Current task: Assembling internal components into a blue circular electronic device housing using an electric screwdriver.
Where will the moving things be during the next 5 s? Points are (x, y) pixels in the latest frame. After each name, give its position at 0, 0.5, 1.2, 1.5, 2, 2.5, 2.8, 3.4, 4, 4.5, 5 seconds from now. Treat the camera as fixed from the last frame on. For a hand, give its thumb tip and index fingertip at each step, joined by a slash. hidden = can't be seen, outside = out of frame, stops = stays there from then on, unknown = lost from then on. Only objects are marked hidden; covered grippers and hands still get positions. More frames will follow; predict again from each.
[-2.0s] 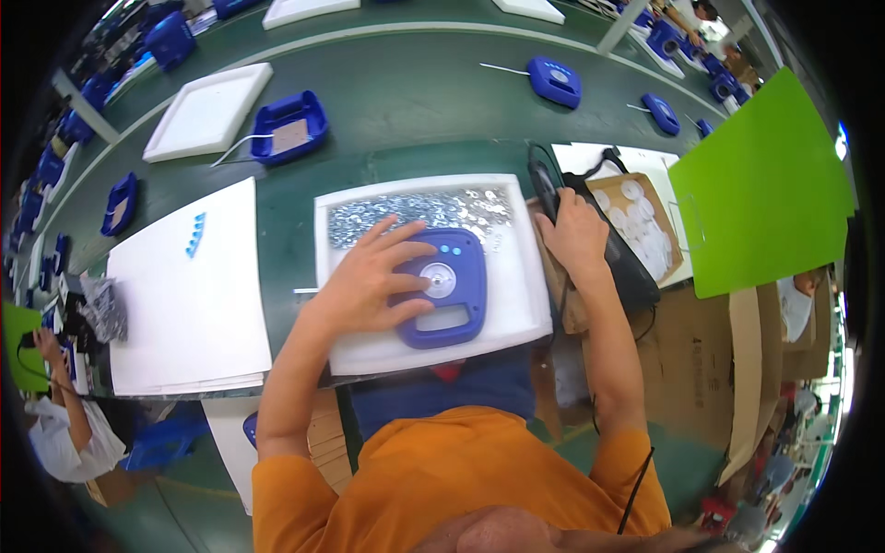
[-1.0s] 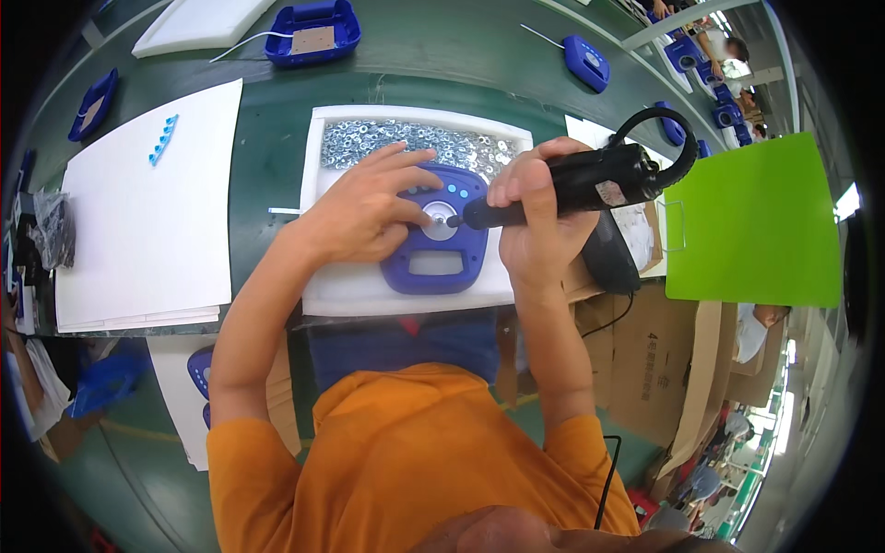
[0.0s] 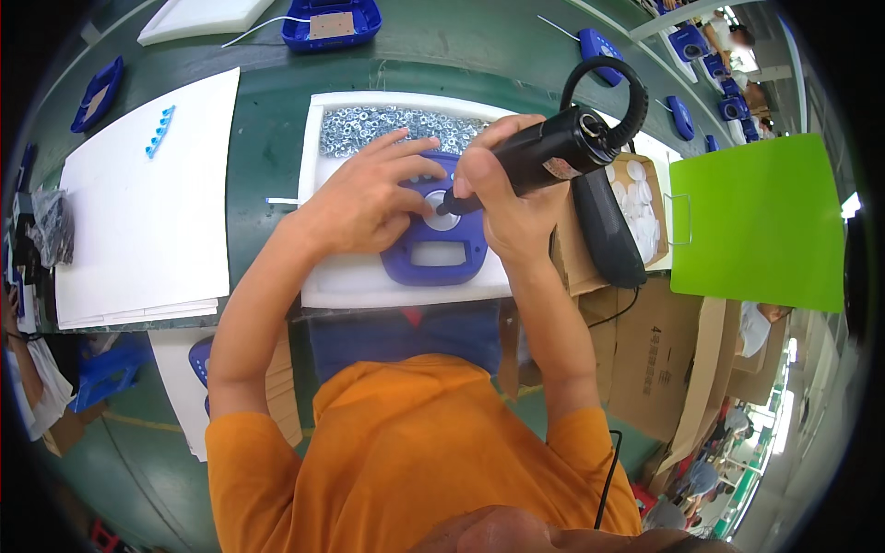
black electric screwdriver: (536, 156) (614, 145) (570, 152) stops
blue device housing: (437, 221) (460, 224) (530, 222) (573, 106) (596, 33) stops
blue device housing: (330, 22) (330, 22) (330, 22) (330, 22) (330, 22) (407, 16) (489, 50) (447, 189) (443, 218) stops
left hand: (396, 215)/(424, 215) (384, 216)/(416, 213) (396, 288)/(397, 266) (440, 155)/(441, 132) (334, 51)/(334, 37) (337, 13)/(337, 19) (333, 22)/(339, 39) (328, 147)/(328, 170) (351, 161)/(353, 156) (343, 147)/(344, 147) (394, 136)/(393, 132)
right hand: (461, 154)/(491, 136) (611, 123)/(607, 116) (513, 174)/(526, 163) (491, 202)/(500, 193) (473, 205)/(480, 198) (477, 194)/(482, 185) (488, 99)/(516, 60) (489, 189)/(485, 191) (492, 212)/(505, 215) (609, 172)/(604, 172) (596, 173)/(600, 165)

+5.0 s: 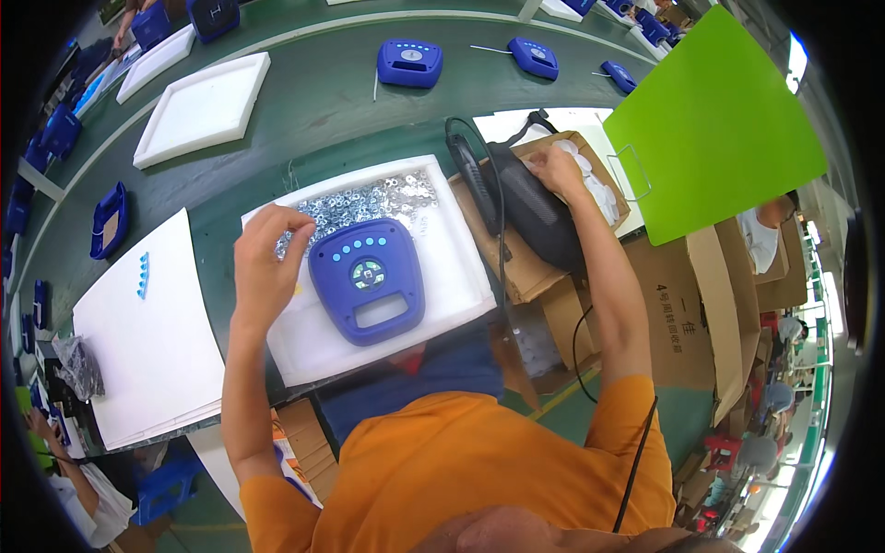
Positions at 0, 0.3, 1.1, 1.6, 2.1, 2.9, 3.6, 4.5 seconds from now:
translucent white plastic disc: hidden (543, 153) (364, 274) stops
left hand: (305, 229)/(303, 227) (328, 244)/(325, 240) (330, 247)/(330, 241) (330, 246)/(326, 239) (331, 247)/(327, 240) (330, 246)/(327, 238) (335, 251)/(335, 244) (362, 278)/(359, 269)
right hand: (530, 169)/(532, 159) (539, 154)/(546, 156) (413, 208)/(415, 203) (430, 206)/(434, 201) (428, 207)/(434, 200) (434, 193)/(441, 191) (397, 232)/(403, 231) (451, 201)/(445, 190)

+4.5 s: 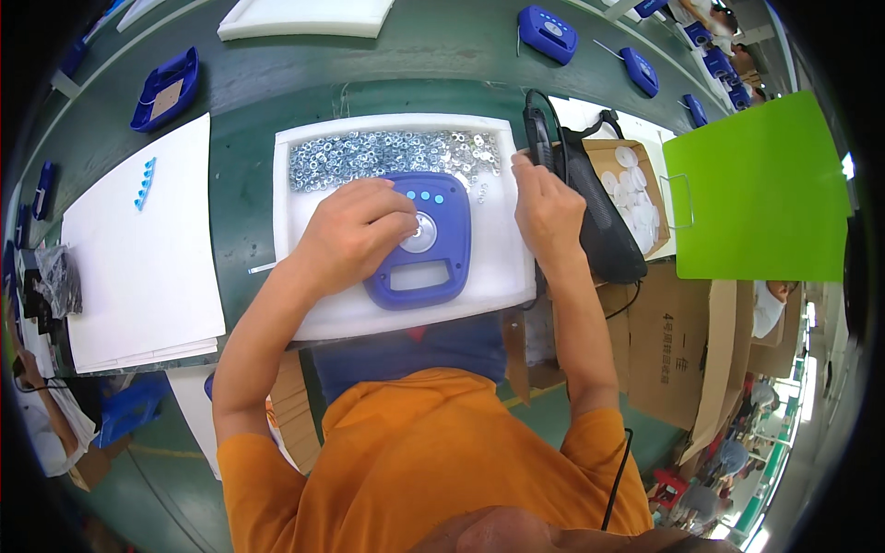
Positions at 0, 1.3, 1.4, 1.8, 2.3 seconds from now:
left hand: (406, 232)/(407, 223) (388, 243)/(391, 239) (385, 245)/(394, 236) (387, 243)/(404, 225) (386, 247)/(407, 225)
right hand: (517, 175)/(515, 162) (495, 182)/(479, 200) (488, 191)/(474, 206) (410, 311)/(440, 282) (407, 314)/(446, 297)

